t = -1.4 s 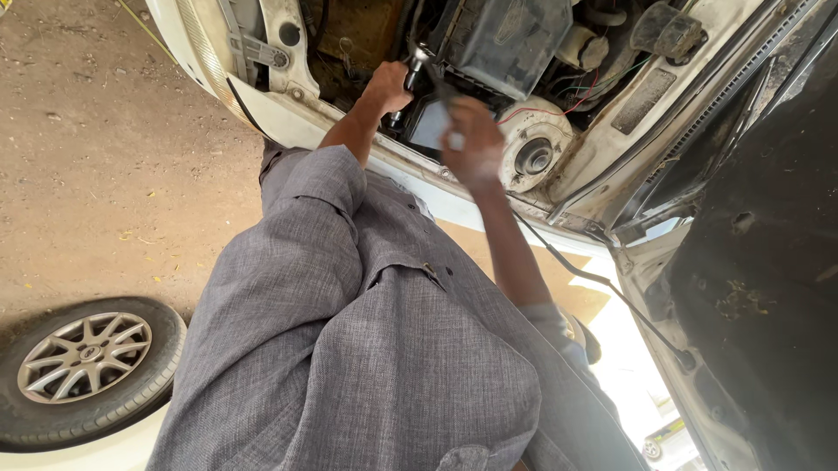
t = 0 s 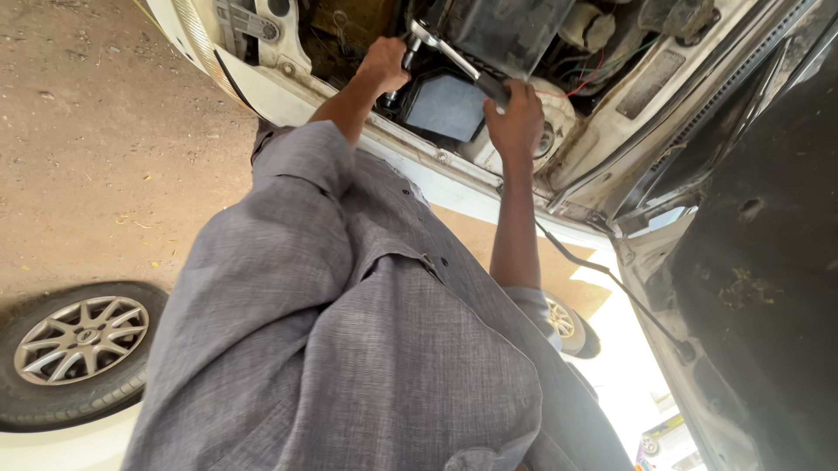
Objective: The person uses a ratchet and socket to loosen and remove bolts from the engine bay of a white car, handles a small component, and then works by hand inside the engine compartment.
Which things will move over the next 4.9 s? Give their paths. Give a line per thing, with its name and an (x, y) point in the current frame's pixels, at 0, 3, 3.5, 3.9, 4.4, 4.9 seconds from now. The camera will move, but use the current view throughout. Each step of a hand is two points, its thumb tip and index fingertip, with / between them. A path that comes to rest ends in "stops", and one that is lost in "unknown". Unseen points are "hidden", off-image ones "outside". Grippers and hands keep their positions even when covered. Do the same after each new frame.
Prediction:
chrome ratchet wrench with black grip and socket extension: (453, 56) (430, 218) (431, 214) (431, 208) (429, 205) (433, 201)
right hand: (488, 102)/(507, 84) (414, 245)/(416, 263) (414, 242)/(415, 258) (415, 238)/(415, 255) stops

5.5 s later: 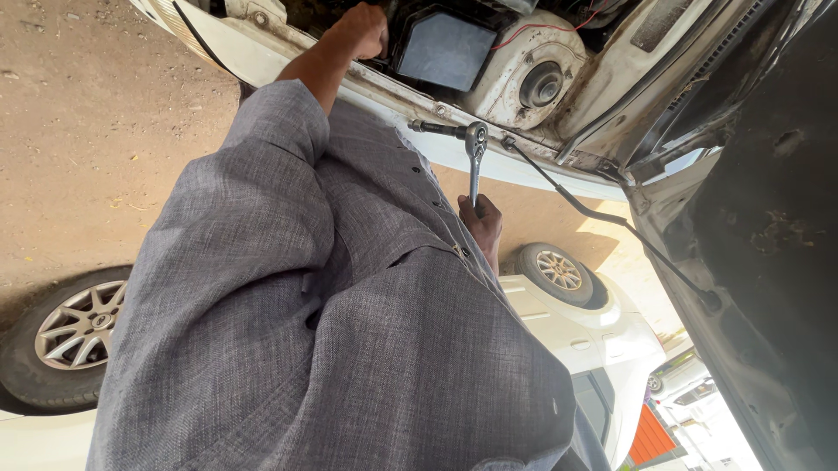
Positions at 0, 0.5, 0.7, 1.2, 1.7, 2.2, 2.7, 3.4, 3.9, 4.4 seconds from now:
chrome ratchet wrench with black grip and socket extension: (474, 161) (474, 161) (474, 159) (473, 157) (474, 157) (472, 159) (472, 158) (476, 133) (480, 105) (458, 31)
left hand: (370, 47)/(376, 43) (379, 44)/(378, 34) (380, 48)/(372, 33) (378, 50)/(372, 35) (383, 56)/(369, 39) (377, 61)/(380, 49) (371, 59)/(375, 52) (478, 131)/(484, 106) (479, 59)/(485, 61) (424, 43)/(420, 37)
right hand: (463, 197)/(466, 216) (462, 196)/(466, 217) (463, 195)/(466, 215) (463, 194)/(464, 213) (463, 193)/(464, 213) (462, 193)/(463, 213) (462, 193)/(463, 213) (464, 176)/(464, 189) (467, 153)/(469, 159) (484, 91)/(481, 50)

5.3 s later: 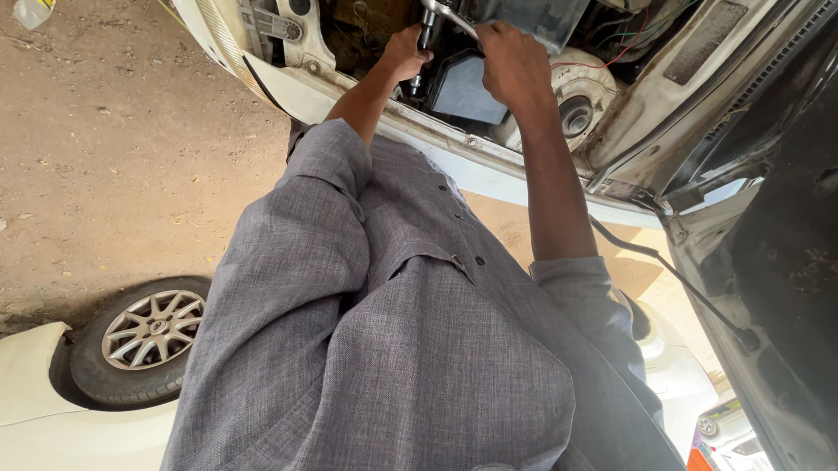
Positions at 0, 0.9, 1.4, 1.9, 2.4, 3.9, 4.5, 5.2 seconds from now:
chrome ratchet wrench with black grip and socket extension: (456, 20) (455, 26) (459, 26) (400, 23) (463, 24) (409, 46) (431, 46) (452, 53)
left hand: (431, 55)/(424, 36) (425, 59)/(416, 30) (419, 59)/(409, 33) (412, 57)/(407, 36) (411, 54)/(408, 35) (433, 25)/(428, 28) (423, 36)/(418, 34) (421, 48)/(420, 43)
right hand: (495, 60)/(485, 34) (489, 74)/(498, 45) (493, 71)/(496, 35) (357, 60)/(361, 36) (501, 63)/(506, 41) (398, 76)/(406, 65) (448, 81)/(457, 71) (500, 86)/(508, 84)

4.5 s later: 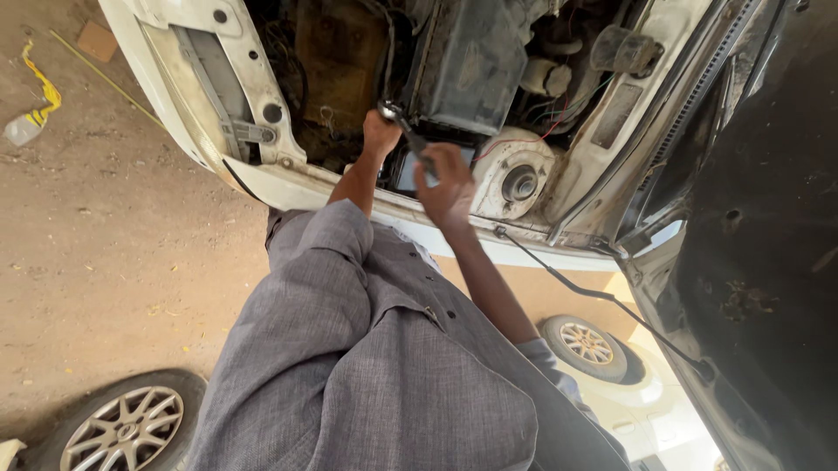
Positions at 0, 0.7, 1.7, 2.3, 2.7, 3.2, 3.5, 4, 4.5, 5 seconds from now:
chrome ratchet wrench with black grip and socket extension: (406, 130) (427, 129) (390, 139) (419, 136) (406, 126) (414, 120) (403, 121) (402, 128) (425, 124) (426, 129)
right hand: (418, 161)/(424, 153) (471, 152)/(478, 149) (391, 179)/(397, 171) (447, 171)/(454, 161) (422, 168)/(424, 156) (442, 164)/(456, 150) (412, 164)/(425, 145) (414, 164)/(420, 151) (465, 153)/(477, 146) (442, 156)/(433, 153)

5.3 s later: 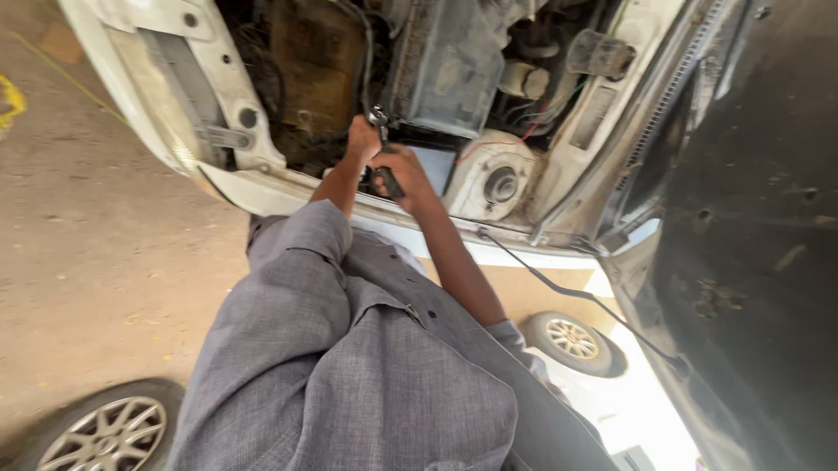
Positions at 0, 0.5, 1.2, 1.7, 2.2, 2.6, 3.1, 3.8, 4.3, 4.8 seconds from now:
chrome ratchet wrench with black grip and socket extension: (384, 139) (398, 124) (407, 136) (380, 146) (401, 121) (394, 127) (394, 137) (379, 147) (388, 207) (370, 226)
left hand: (381, 120)/(377, 124) (381, 121)/(375, 124) (385, 127)/(380, 132) (386, 128)/(381, 132) (383, 127)/(378, 132) (382, 121)/(379, 126) (382, 122)/(378, 125) (382, 124)/(381, 125) (377, 178)/(375, 172) (358, 221)/(349, 203)
right hand: (372, 158)/(377, 149) (428, 146)/(422, 128) (419, 151)/(417, 152) (363, 161)/(375, 140) (428, 139)/(439, 124) (410, 152)/(413, 143) (401, 148)/(401, 151) (372, 176)/(382, 160) (395, 261)/(397, 242) (375, 255)/(375, 246)

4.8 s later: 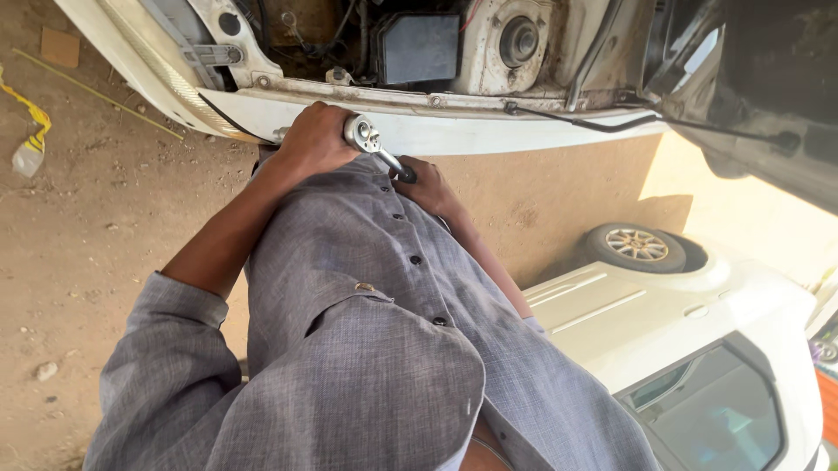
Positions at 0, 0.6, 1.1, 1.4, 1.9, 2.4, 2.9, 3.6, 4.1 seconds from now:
chrome ratchet wrench with black grip and socket extension: (381, 152) (364, 164) (328, 191) (320, 192) (314, 205) (265, 195) (273, 191) (130, 155) (19, 126)
left hand: (367, 145)/(353, 132) (352, 163)/(342, 151) (327, 203)/(316, 190) (315, 205)/(304, 194) (305, 220)/(301, 206) (263, 218)/(258, 200) (282, 200)/(254, 199) (154, 157)/(129, 171) (43, 128)/(23, 138)
right hand: (396, 184)/(395, 176) (373, 193)/(380, 190) (335, 207)/(333, 186) (330, 209)/(332, 194) (320, 216)/(320, 197) (275, 205)/(267, 185) (277, 208)/(274, 184) (254, 153)/(258, 139) (137, 126)/(144, 113)

